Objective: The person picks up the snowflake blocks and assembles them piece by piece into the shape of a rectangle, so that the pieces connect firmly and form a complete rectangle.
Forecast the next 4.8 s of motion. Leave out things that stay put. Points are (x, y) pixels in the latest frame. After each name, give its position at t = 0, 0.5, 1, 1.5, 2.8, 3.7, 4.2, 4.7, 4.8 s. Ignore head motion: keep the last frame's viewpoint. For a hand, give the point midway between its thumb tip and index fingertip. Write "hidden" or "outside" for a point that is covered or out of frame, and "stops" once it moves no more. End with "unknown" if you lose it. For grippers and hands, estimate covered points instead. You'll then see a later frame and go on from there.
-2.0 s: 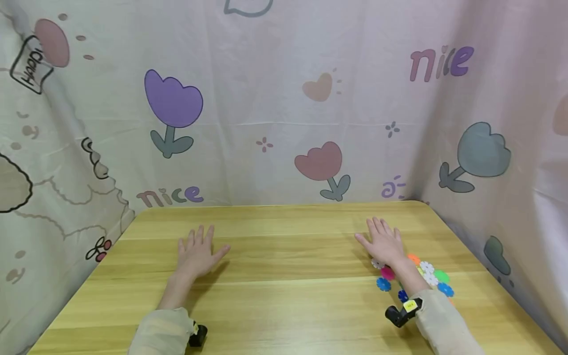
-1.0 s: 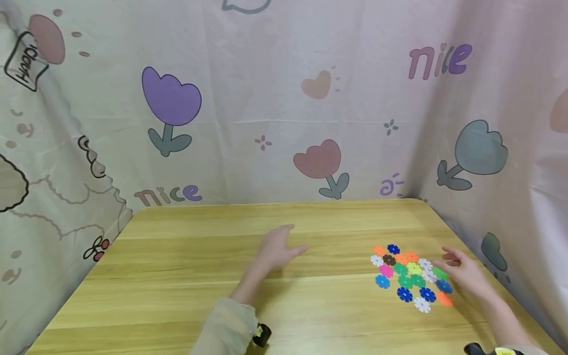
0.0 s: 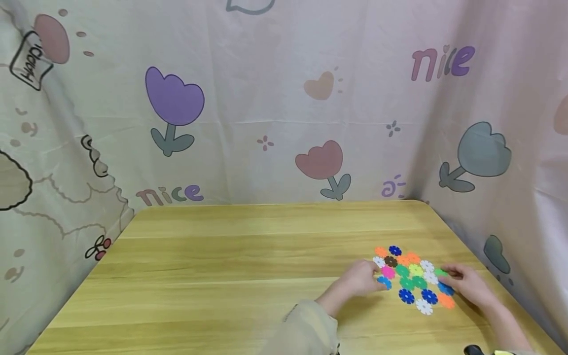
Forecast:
light blue snowflake block: (384, 283) (386, 283) (386, 288) (384, 290) (335, 267) (280, 247) stops
light green snowflake block: (441, 273) (441, 273) (441, 275) (443, 277) (388, 252) (320, 245) (299, 247) (294, 249) (293, 249)
left hand: (381, 284) (382, 290) (381, 296) (379, 295) (332, 265) (275, 246) stops
right hand: (439, 275) (438, 275) (439, 276) (440, 280) (383, 252) (312, 245) (292, 247) (290, 251) (290, 251)

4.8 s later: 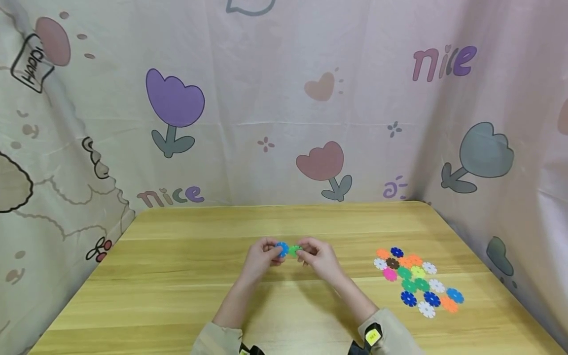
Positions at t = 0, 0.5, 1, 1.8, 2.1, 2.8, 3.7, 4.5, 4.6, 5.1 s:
left hand: (276, 249) (277, 250) (276, 251) (279, 253) (280, 250) (287, 255) (284, 254) stops
right hand: (291, 253) (291, 253) (289, 254) (288, 258) (290, 254) (291, 253) (350, 247) (383, 252) (382, 254) (381, 257)

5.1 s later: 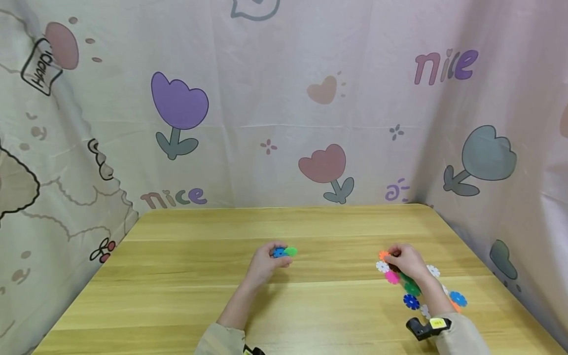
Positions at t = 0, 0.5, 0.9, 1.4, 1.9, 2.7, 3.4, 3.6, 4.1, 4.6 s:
orange snowflake block: (383, 255) (380, 252) (354, 249) (321, 251) (309, 255) (308, 256) (304, 257) (300, 259) stops
left hand: (284, 255) (283, 255) (284, 255) (285, 257) (287, 258) (290, 258) stops
right hand: (384, 260) (377, 253) (351, 252) (316, 253) (303, 256) (300, 258) (299, 257) (297, 259) (299, 259) (333, 252)

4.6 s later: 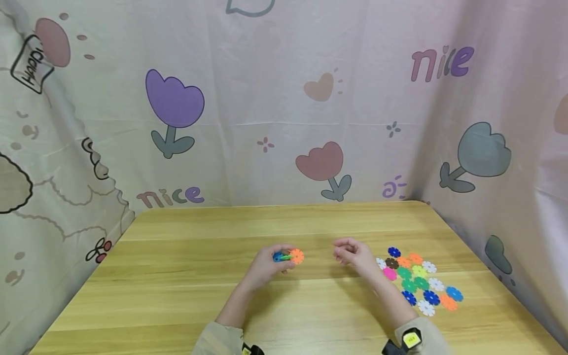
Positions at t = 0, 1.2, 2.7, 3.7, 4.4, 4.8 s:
white snowflake block: (381, 263) (379, 263) (334, 252) (314, 246) (313, 249) (311, 250)
right hand: (331, 250) (376, 266) (328, 252) (307, 247) (306, 251) (304, 254)

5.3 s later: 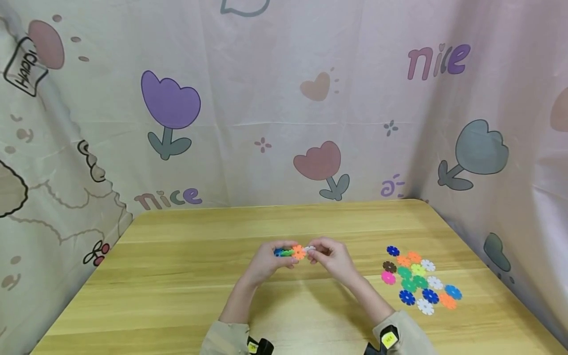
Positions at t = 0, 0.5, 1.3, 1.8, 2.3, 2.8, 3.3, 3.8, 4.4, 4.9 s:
brown snowflake block: (390, 266) (390, 266) (390, 266) (390, 266) (390, 265) (391, 265) (376, 253) (346, 247) (324, 245) (322, 247)
right hand: (302, 254) (306, 253) (362, 251) (384, 259) (385, 268) (388, 267) (372, 255) (341, 249) (318, 246) (316, 248)

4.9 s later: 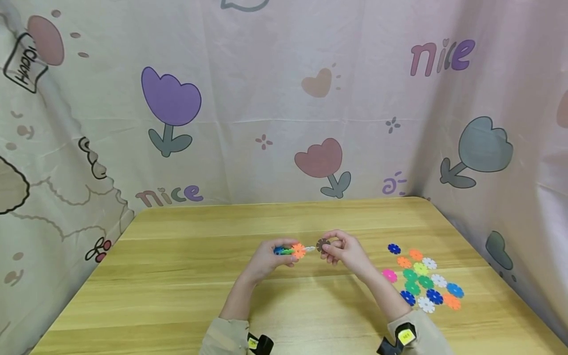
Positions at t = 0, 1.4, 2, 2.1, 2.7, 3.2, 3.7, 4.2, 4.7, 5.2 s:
dark blue snowflake block: (394, 248) (394, 248) (394, 248) (394, 248) (394, 248) (394, 248) (394, 247) (395, 246) (379, 242) (349, 244)
right hand: (317, 246) (314, 248) (316, 245) (316, 246) (343, 242) (385, 240) (391, 246) (390, 249) (374, 242) (344, 242)

